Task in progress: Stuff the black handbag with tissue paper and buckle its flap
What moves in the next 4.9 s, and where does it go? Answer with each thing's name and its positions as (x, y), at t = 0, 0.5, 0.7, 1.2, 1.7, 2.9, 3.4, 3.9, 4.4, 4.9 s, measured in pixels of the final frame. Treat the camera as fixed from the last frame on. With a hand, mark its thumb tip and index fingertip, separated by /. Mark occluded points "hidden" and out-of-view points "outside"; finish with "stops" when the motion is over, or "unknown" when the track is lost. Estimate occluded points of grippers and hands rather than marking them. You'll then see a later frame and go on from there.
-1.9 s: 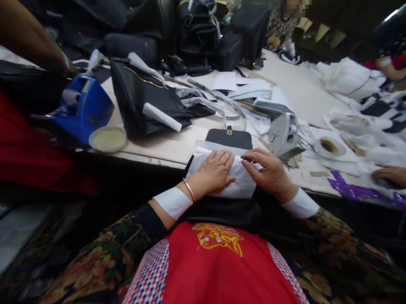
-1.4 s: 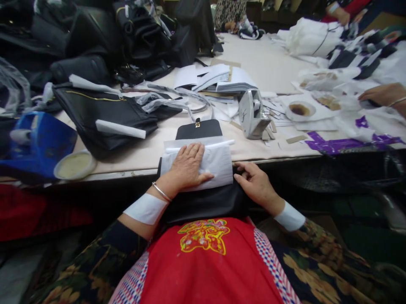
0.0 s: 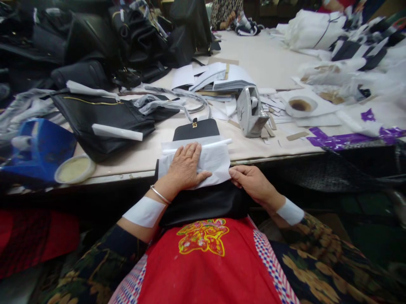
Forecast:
black handbag with buckle flap: (200, 179) (200, 179) (200, 179) (200, 180) (200, 180) (199, 182) (197, 182) (197, 184) (197, 187) (197, 189)
white foam rod: (198, 147) (199, 147) (197, 146) (197, 146) (198, 146) (197, 148) (196, 147) (195, 143) (224, 179) (194, 169)
white tissue paper sheet: (197, 166) (197, 167) (197, 166) (197, 167) (197, 166) (196, 169) (201, 161) (195, 165) (192, 150) (190, 138)
white tissue paper sheet: (193, 142) (193, 141) (193, 141) (193, 141) (193, 141) (192, 142) hidden hidden hidden (195, 173)
left hand: (210, 173)/(200, 146) (210, 173)/(200, 146) (210, 173)/(200, 146) (210, 173)/(200, 146) (209, 173)/(200, 146) (209, 174)/(200, 147) (197, 150)/(197, 143) (196, 149)/(194, 146) (208, 173)/(209, 168) (200, 172)/(197, 167)
right hand: (228, 171)/(231, 182) (229, 168)/(234, 181) (229, 168)/(235, 180) (229, 170)/(231, 179) (228, 172)/(228, 178) (234, 176)/(221, 169) (221, 154)/(223, 161) (218, 166)/(210, 165) unknown

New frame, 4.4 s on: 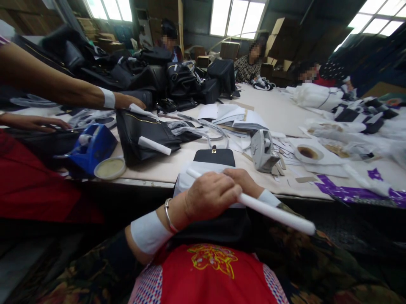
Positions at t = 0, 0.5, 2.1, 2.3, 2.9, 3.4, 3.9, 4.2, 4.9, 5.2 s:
black handbag with buckle flap: (212, 206) (212, 209) (210, 181) (209, 185) (212, 198) (212, 206) (212, 202) stops
white foam rod: (246, 200) (212, 189) (208, 188) (210, 187) (214, 190) (219, 156) (214, 167) (213, 174) stops
white tissue paper sheet: (214, 172) (212, 161) hidden (244, 128) (245, 125) stops
white tissue paper sheet: hidden (212, 193) (208, 179) (207, 181) (212, 182) (213, 187) (214, 187) (212, 186) (209, 185) (211, 187)
left hand: (233, 193)/(233, 189) (217, 193)/(215, 188) (214, 189)/(212, 187) (212, 189)/(214, 186) (217, 195)/(217, 191) (220, 160)/(218, 158) (216, 173)/(215, 171) (213, 182)/(212, 176) (214, 177)/(210, 179) (213, 172)/(210, 175)

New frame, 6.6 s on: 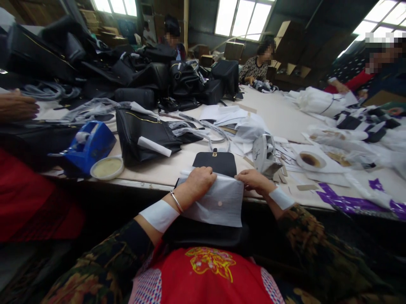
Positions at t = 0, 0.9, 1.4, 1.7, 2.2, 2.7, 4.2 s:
left hand: (212, 179)/(211, 180) (211, 179)/(212, 179) (216, 186)/(212, 180) (218, 190)/(213, 180) (217, 193)/(213, 178) (208, 227)/(209, 204) (206, 175)/(208, 170)
right hand: (235, 177)/(238, 182) (236, 178)/(234, 182) (227, 168)/(227, 171) (231, 168)/(231, 170) (216, 189)/(214, 179) (213, 196)/(217, 179) (212, 196)/(216, 179)

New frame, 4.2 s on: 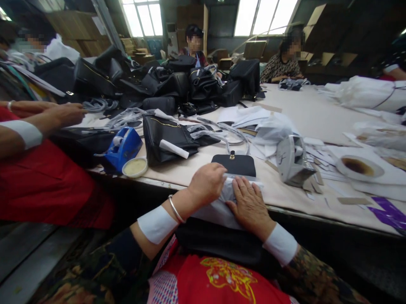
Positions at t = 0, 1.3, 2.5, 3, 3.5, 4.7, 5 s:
black handbag with buckle flap: (225, 220) (226, 212) (225, 218) (225, 221) (230, 226) (226, 230) (226, 229)
white foam rod: (231, 180) (227, 179) (201, 177) (201, 179) (205, 179) (185, 181) (185, 181)
white tissue paper sheet: (223, 203) (230, 202) (209, 206) (208, 206) (222, 209) (212, 207) (213, 207)
left hand: (221, 178)/(224, 173) (230, 197)/(232, 182) (196, 209)/(188, 197) (203, 215)/(209, 205) (213, 217)/(220, 206) (203, 216)/(213, 208) (204, 218)/(218, 213)
right hand: (228, 200)/(233, 182) (230, 157)/(235, 156) (237, 213)/(231, 209) (238, 216)/(229, 205) (246, 206)/(239, 202) (233, 201)/(236, 202) (234, 204)/(234, 203)

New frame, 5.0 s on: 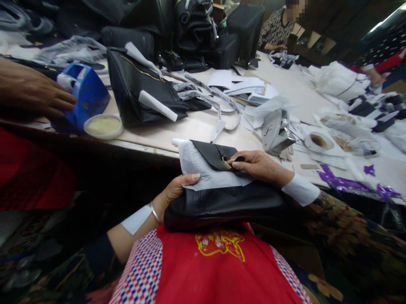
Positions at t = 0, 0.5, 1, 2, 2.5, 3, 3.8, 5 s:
white foam rod: (178, 142) (180, 137) (177, 136) (178, 135) (173, 135) (172, 136) (179, 138) (165, 132)
white tissue paper sheet: (208, 169) (213, 169) (210, 167) (208, 167) (207, 165) (206, 165) (207, 168) (201, 160)
right hand: (231, 165)/(228, 165) (237, 157)/(233, 159) (234, 157)/(233, 161) (236, 170)/(229, 166) (234, 163)/(227, 162) (233, 162)/(223, 162) (239, 171)/(230, 170) (228, 153)/(227, 158)

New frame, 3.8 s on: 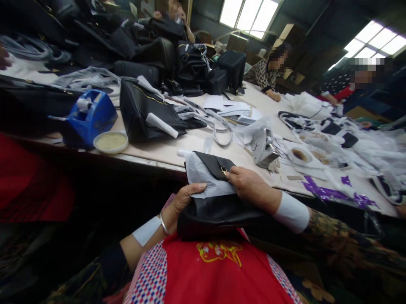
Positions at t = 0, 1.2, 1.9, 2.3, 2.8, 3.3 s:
black handbag with buckle flap: (219, 198) (219, 190) (212, 193) (206, 194) (203, 197) (208, 197)
white foam rod: (182, 153) (171, 147) (175, 147) (169, 150) hidden hidden
white tissue paper sheet: (206, 179) (201, 172) (200, 173) (190, 177) (185, 182) (193, 186)
right hand: (234, 181)/(227, 181) (225, 165)/(224, 170) (228, 175)/(222, 176) (210, 182)/(216, 181) (203, 191)/(208, 183) (227, 168)/(227, 165)

